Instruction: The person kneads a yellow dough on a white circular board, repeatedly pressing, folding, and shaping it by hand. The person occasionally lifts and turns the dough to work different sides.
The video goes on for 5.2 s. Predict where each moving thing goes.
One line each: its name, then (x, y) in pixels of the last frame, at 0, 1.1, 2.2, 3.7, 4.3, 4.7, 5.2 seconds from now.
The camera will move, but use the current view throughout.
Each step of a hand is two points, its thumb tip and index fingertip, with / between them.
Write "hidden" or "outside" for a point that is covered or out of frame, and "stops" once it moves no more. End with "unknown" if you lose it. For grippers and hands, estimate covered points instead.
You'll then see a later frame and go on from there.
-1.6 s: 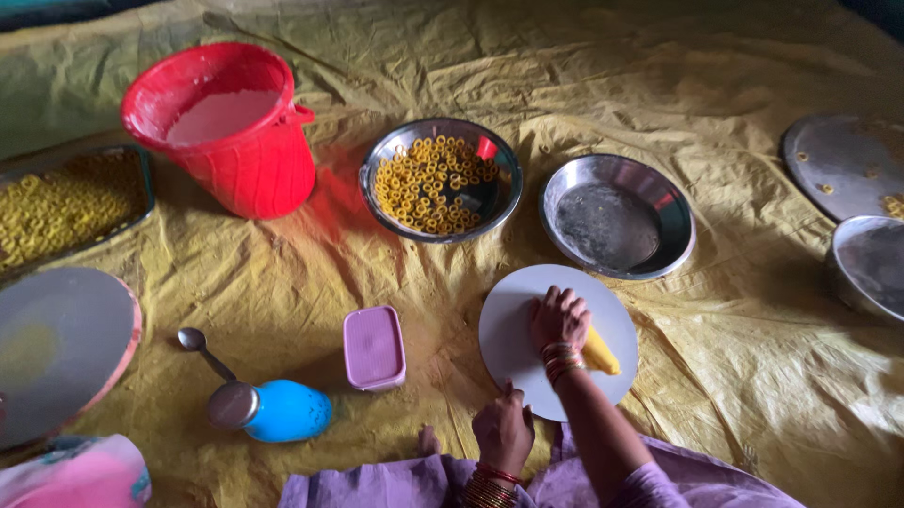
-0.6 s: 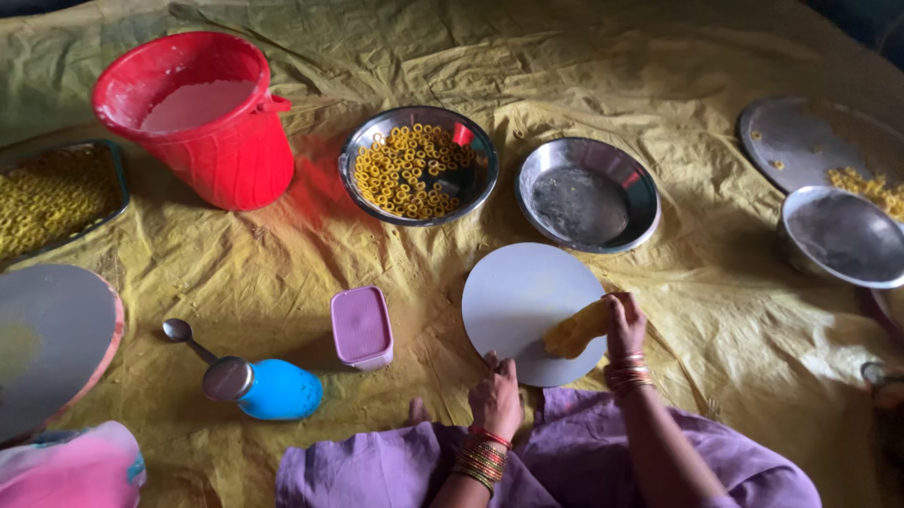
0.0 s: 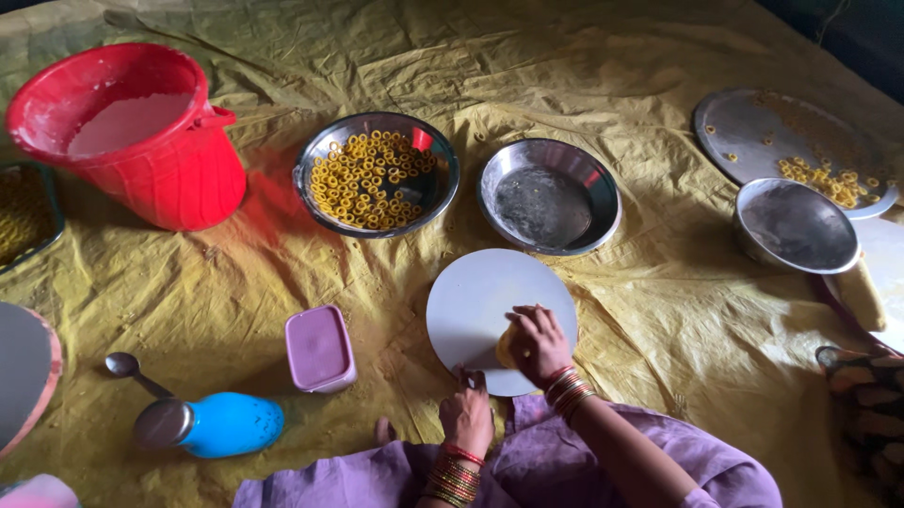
yellow dough lump: (517, 343) (502, 312) (510, 359) (515, 340) (527, 309) (504, 358) (534, 314)
left hand: (476, 401)/(475, 364) (481, 403)/(474, 376) (478, 411)/(479, 395) (483, 402)/(482, 392) (477, 399)/(477, 378) (482, 412)/(472, 371) (475, 408)/(479, 364)
right hand: (517, 343)/(510, 312) (473, 288)/(484, 287) (487, 378)/(489, 346) (484, 353)/(501, 306) (489, 285)/(503, 291) (495, 367)/(500, 350) (528, 278)/(525, 277)

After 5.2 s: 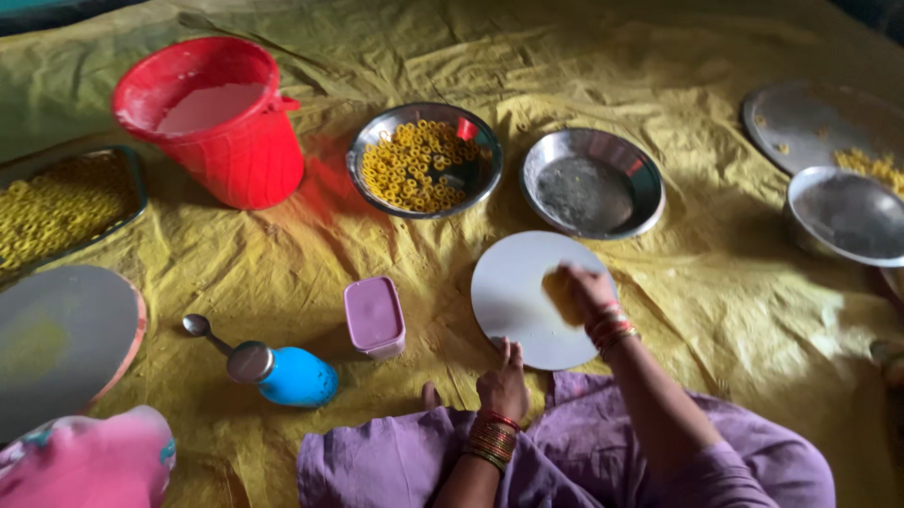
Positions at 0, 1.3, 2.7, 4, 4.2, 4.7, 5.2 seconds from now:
yellow dough lump: (566, 295) (550, 277) (540, 285) (552, 281) (554, 277) (545, 316) (539, 289)
left hand: (506, 382)/(511, 342) (516, 377)/(507, 347) (510, 373)/(508, 343) (514, 381)/(507, 346) (514, 380)/(506, 347) (510, 385)/(510, 362) (507, 384)/(508, 355)
right hand: (562, 260)/(559, 260) (516, 251)/(533, 264) (539, 261)/(549, 278) (500, 253)/(513, 264) (499, 246)/(513, 260) (515, 334)/(513, 312) (515, 276)/(536, 281)

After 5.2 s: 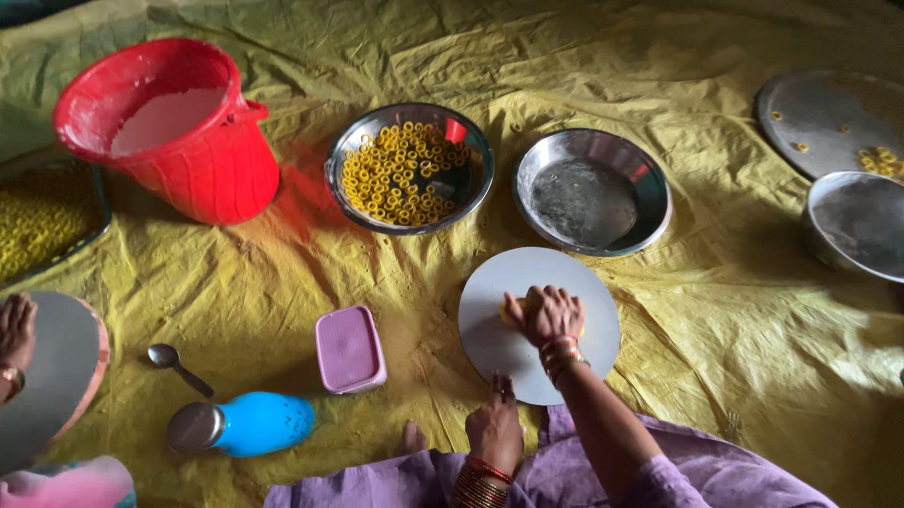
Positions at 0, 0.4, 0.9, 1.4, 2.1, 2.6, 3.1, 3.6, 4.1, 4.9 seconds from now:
yellow dough lump: (534, 312) (540, 305) (562, 293) (562, 304) (563, 302) (549, 319) (549, 282) (545, 304) (557, 331) (563, 324)
left hand: (503, 414)/(503, 381) (501, 406)/(499, 368) (505, 410)/(503, 371) (509, 400)/(509, 359) (510, 409)/(503, 377) (511, 412)/(507, 367) (501, 414)/(503, 378) (508, 396)/(493, 363) (504, 390)/(497, 371) (504, 406)/(501, 376)
right hand: (507, 299)/(531, 302) (513, 275)/(531, 288) (545, 310)/(556, 294) (493, 297)/(518, 277) (502, 282)/(520, 276) (539, 325)/(569, 299) (541, 258)/(556, 274) (540, 303)/(550, 302) (495, 323)/(518, 295) (495, 302)/(517, 303)

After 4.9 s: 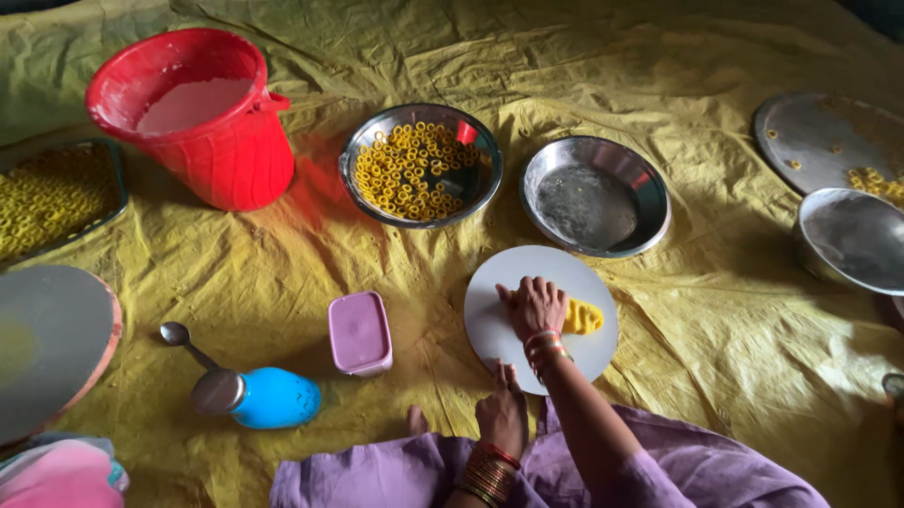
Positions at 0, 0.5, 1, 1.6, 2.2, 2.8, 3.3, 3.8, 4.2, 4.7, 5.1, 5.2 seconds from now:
yellow dough lump: (565, 315) (532, 348) (537, 342) (535, 323) (537, 306) (537, 325) (539, 328) (539, 328) (539, 328) (539, 328) (545, 317) (542, 317)
left hand: (504, 390)/(503, 361) (511, 400)/(508, 402) (507, 401)/(508, 375) (512, 395)/(509, 357) (517, 389)/(499, 364) (516, 386)/(512, 374) (513, 413)/(510, 369) (520, 444)/(511, 441) (530, 443)/(517, 437) (573, 489)/(559, 463) (557, 312)/(531, 284) (549, 312)/(525, 282)
right hand: (502, 289)/(522, 292) (527, 334)/(549, 341) (530, 309)/(547, 337) (523, 347)/(535, 325) (469, 290)/(484, 303) (477, 335)/(477, 315) (595, 360)/(580, 355) (582, 357)/(576, 354) (555, 373)/(558, 371) (602, 322)/(600, 327) (551, 336)/(560, 303) (546, 336)/(557, 301)

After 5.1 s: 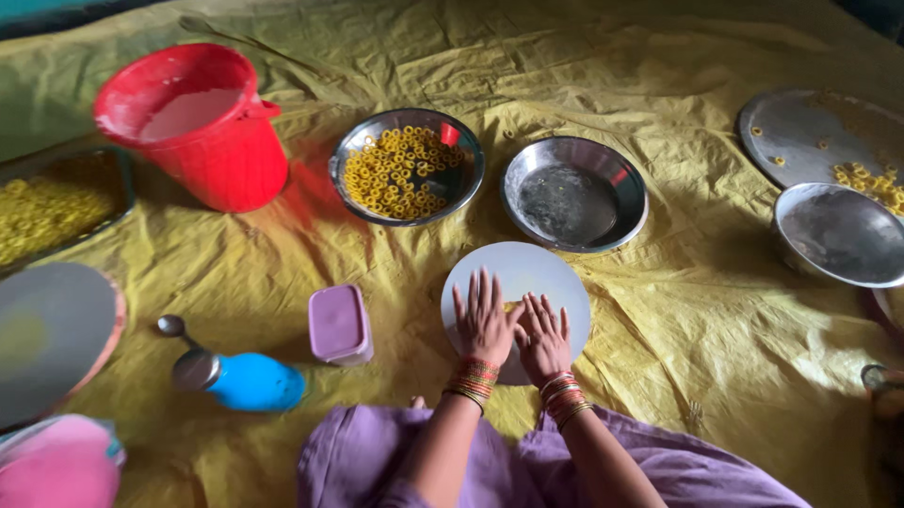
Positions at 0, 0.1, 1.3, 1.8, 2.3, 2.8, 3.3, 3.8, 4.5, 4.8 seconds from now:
yellow dough lump: (511, 310) (509, 311) (509, 294) (519, 336) (515, 352) (511, 311) (510, 318) (523, 348) (522, 367) (509, 391)
left hand: (519, 305)/(496, 278) (513, 305)/(491, 277) (503, 267)/(481, 236) (525, 359)/(506, 318) (525, 411)/(517, 356) (465, 346)/(457, 334) (465, 332)/(454, 312) (495, 369)/(502, 322) (516, 370)/(509, 347) (469, 378)/(485, 329)
right hand: (518, 329)/(528, 298) (515, 330)/(525, 295) (520, 277)/(521, 252) (536, 359)/(540, 324) (535, 372)/(534, 340) (485, 289)/(510, 249) (500, 289)/(535, 259) (542, 366)/(561, 323) (508, 392)/(531, 341) (486, 415)/(526, 361)

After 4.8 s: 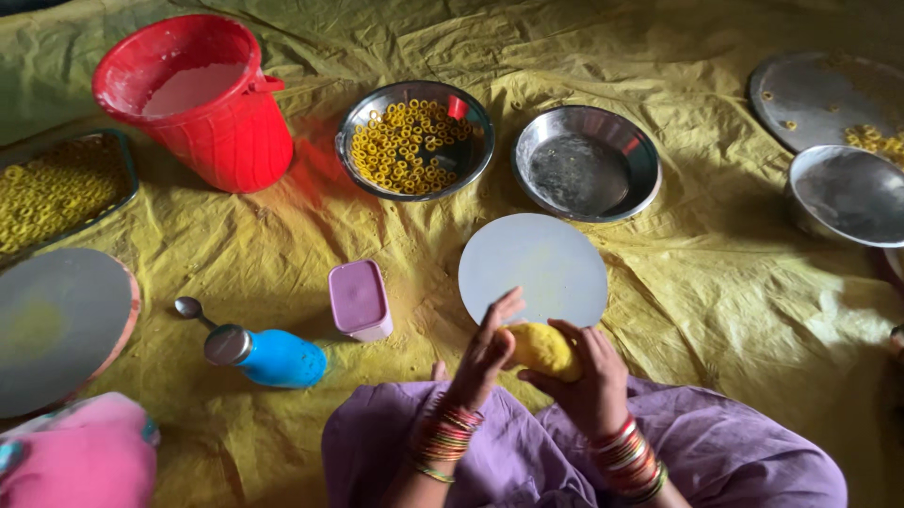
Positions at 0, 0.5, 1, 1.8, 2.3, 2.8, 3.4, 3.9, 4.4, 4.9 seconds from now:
yellow dough lump: (541, 350) (506, 347) (516, 352) (520, 361) (562, 313) (523, 299) (515, 296) (557, 283) (809, 180) (535, 294)
left hand: (505, 336)/(513, 292) (474, 351)/(485, 302) (513, 348)/(517, 328) (489, 357)/(509, 313) (489, 320)/(502, 294) (455, 325)/(480, 314) (494, 339)/(493, 328) (508, 340)/(475, 324) (503, 339)/(471, 320) (496, 338)/(464, 321)
right hand: (519, 373)/(556, 321) (488, 362)/(526, 316) (520, 361)/(534, 330) (518, 371)/(535, 340) (566, 317)/(584, 297) (503, 311)/(523, 275) (500, 304)/(519, 279) (557, 261)/(564, 264) (825, 247)/(874, 207) (520, 303)/(546, 275)

